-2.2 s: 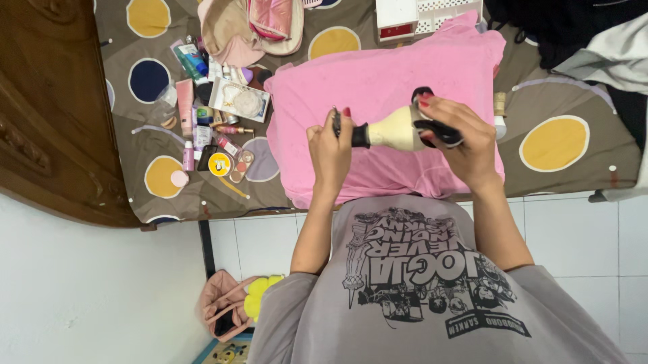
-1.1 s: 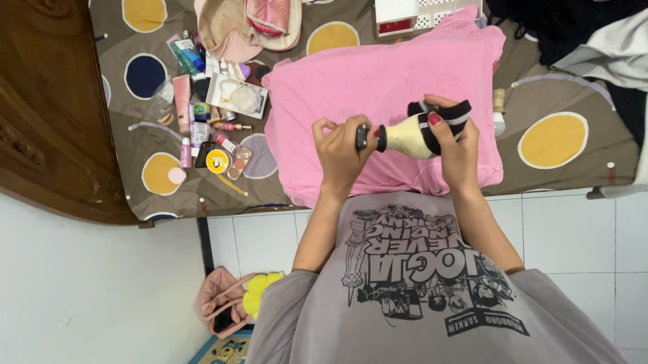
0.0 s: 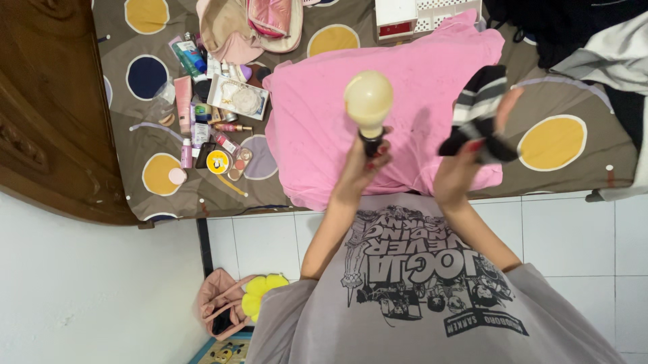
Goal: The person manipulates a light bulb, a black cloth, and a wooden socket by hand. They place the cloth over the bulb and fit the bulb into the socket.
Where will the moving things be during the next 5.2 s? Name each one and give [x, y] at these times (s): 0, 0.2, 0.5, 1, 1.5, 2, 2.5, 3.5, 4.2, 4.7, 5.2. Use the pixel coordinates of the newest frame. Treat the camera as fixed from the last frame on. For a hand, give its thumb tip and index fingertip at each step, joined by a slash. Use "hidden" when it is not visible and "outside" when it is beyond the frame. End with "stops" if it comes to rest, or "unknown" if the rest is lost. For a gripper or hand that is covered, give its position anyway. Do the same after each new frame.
cream light bulb with black plug socket: [370, 109] [380, 106] [401, 113] [413, 129] [420, 140] [423, 146] [425, 148] [425, 151] [426, 155] [428, 150] [414, 132]
black cloth with grey stripes: [478, 114] [395, 124] [418, 138] [476, 136] [484, 140] [490, 145] [492, 146] [494, 148] [496, 151] [498, 149] [498, 178]
left hand: [368, 121]/[391, 128] [387, 141]/[403, 138] [369, 129]/[387, 145] [353, 135]/[369, 135] [355, 127]/[371, 133] [360, 131]/[374, 136] [362, 134]/[375, 137] [367, 135]/[377, 138] [367, 138]/[377, 142] [369, 137]/[379, 141] [350, 157]/[353, 150]
right hand: [469, 134]/[487, 95] [379, 147]/[391, 112] [400, 146]/[430, 112] [469, 138]/[483, 99] [472, 148]/[470, 106] [471, 158]/[477, 115] [471, 158]/[477, 120] [472, 164]/[480, 127] [470, 169]/[483, 130] [470, 163]/[480, 123] [450, 162]/[483, 162]

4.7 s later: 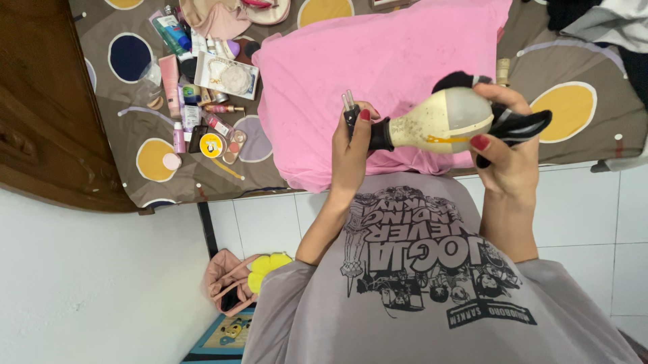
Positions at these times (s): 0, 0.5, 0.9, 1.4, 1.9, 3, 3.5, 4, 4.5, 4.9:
cream light bulb with black plug socket: [428, 124] [412, 105] [426, 115] [427, 125] [431, 142] [422, 121] [409, 144] [400, 155] stops
black cloth with grey stripes: [504, 120] [504, 153] [509, 153] [519, 161] [532, 157] [509, 164] [510, 163] [508, 172] stops
left hand: [364, 112]/[375, 117] [344, 135]/[347, 127] [356, 147]/[354, 135] [367, 168]/[354, 154] [374, 186]/[354, 173] [355, 144]/[357, 135] [347, 143]/[348, 125] [335, 158]/[330, 136] [336, 162]/[333, 141] [339, 164]/[332, 142]
right hand: [474, 137]/[486, 92] [451, 138]/[488, 136] [447, 144]/[489, 130] [461, 144]/[499, 136] [477, 167]/[503, 155] [446, 157]/[476, 150] [460, 166]/[478, 145] [453, 180]/[473, 164] stops

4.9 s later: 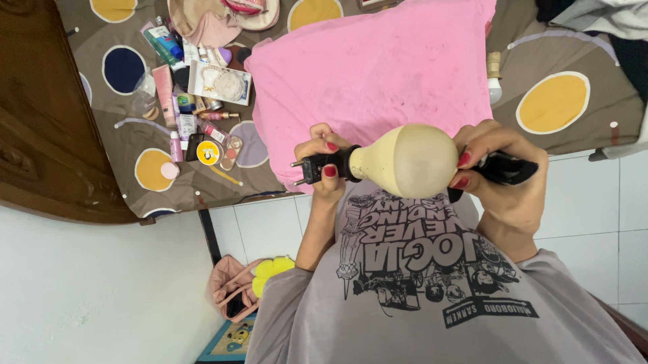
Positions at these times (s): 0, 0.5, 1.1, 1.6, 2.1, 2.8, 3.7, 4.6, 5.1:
cream light bulb with black plug socket: [397, 161] [400, 155] [396, 142] [381, 82] [409, 75] [411, 87] [403, 89] [387, 116] [387, 114]
black cloth with grey stripes: [499, 168] [501, 164] [492, 148] [500, 95] [378, 100] [372, 118] [367, 116] [436, 102] [430, 101]
left hand: [335, 169]/[327, 148] [338, 165]/[329, 143] [337, 143]/[339, 128] [338, 120]/[347, 112] [358, 110]/[359, 105] [354, 119]/[360, 102] [370, 118]/[355, 89] [335, 114]/[293, 85] [339, 113]/[293, 82]
right hand: [447, 179]/[466, 167] [449, 172]/[473, 165] [482, 151]/[478, 132] [499, 115]/[557, 69] [370, 126]/[372, 89] [367, 148]/[370, 116] [378, 128]/[371, 107] [433, 91]/[415, 79] [428, 92]/[398, 83]

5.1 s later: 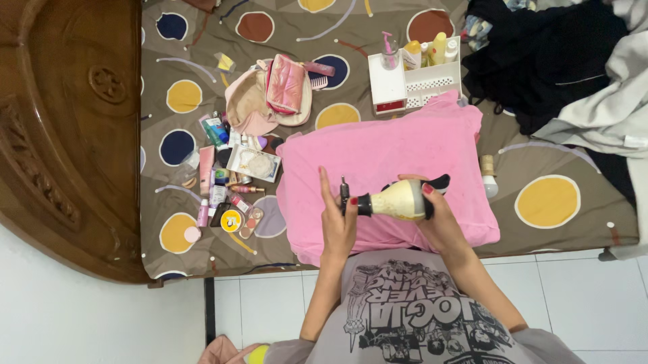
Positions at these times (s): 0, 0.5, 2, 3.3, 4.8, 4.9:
cream light bulb with black plug socket: [393, 201] [405, 204] [364, 178] [410, 186] [449, 190] [463, 198]
black cloth with grey stripes: [427, 194] [444, 194] [381, 204] [444, 184] [458, 240] [466, 248]
left hand: [354, 197]/[319, 171] [369, 198]/[345, 171] [385, 232]/[385, 209] [386, 201]/[367, 166] [437, 230]/[442, 209] [446, 238]/[453, 219]
right hand: [425, 187]/[402, 179] [444, 182]/[418, 178] [376, 229]/[369, 205] [449, 173]/[436, 165] [453, 223]/[454, 218] [462, 232]/[465, 228]

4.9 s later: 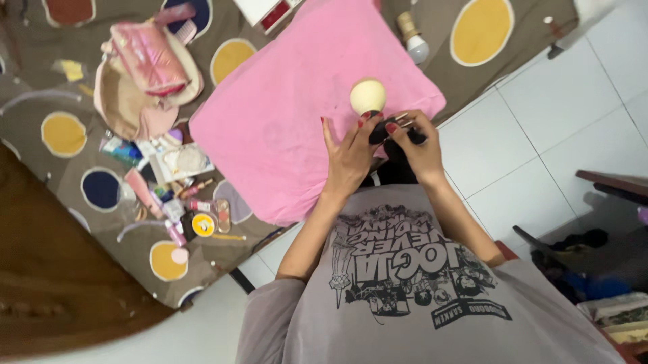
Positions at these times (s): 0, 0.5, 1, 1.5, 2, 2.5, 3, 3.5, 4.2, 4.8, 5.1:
cream light bulb with black plug socket: [369, 102] [429, 81] [463, 54] [435, 26] [429, 13] [424, 8] stops
black cloth with grey stripes: [401, 142] [439, 142] [451, 96] [439, 62] [447, 57] [462, 63] [432, 79] [426, 80] [426, 68] [352, 127] [340, 132]
white light bulb with beige socket: [412, 37] [412, 37] [412, 37] [412, 37] [412, 37] [412, 37] [412, 37] [415, 38] [392, 26] [285, 137] [241, 147]
left hand: [379, 142]/[376, 122] [405, 138]/[418, 108] [422, 118]/[412, 84] [427, 89]/[424, 58] [419, 85]/[409, 55] [428, 77]/[426, 47] [419, 77]/[410, 50] [413, 88]/[407, 65] [373, 107]/[350, 87] [240, 142]/[226, 111] [219, 141]/[213, 116]
right hand: [391, 128]/[393, 122] [428, 131]/[434, 121] [452, 84]/[458, 77] [428, 61]/[433, 49] [439, 51]/[446, 20] [451, 39]/[446, 45] [404, 70]/[419, 59] [404, 61]/[418, 55] [411, 51]/[413, 53] [339, 139]/[324, 127] [314, 121]/[295, 104]

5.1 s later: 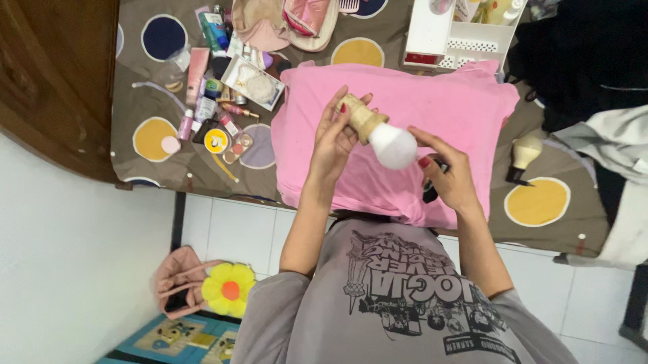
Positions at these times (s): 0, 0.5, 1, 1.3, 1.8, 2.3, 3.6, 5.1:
black cloth with grey stripes: [432, 184] [420, 187] [439, 179] [450, 187] [456, 179] [423, 198] [432, 199] [420, 196]
white light bulb with beige socket: [377, 131] [387, 130] [409, 134] [420, 143] [433, 132] [408, 152] [390, 157] [373, 152]
left hand: [343, 111]/[349, 90] [351, 108]/[360, 94] [372, 127]/[365, 91] [386, 144]/[369, 97] [383, 139]/[377, 96] [382, 150]/[338, 90] [363, 148]/[332, 118] [352, 139]/[334, 111]
right hand: [420, 160]/[416, 135] [405, 169]/[428, 126] [417, 159]/[437, 123] [436, 162]/[443, 132] [442, 159]/[460, 131] [428, 159]/[417, 148] [400, 201]/[447, 150] [388, 191]/[425, 150]

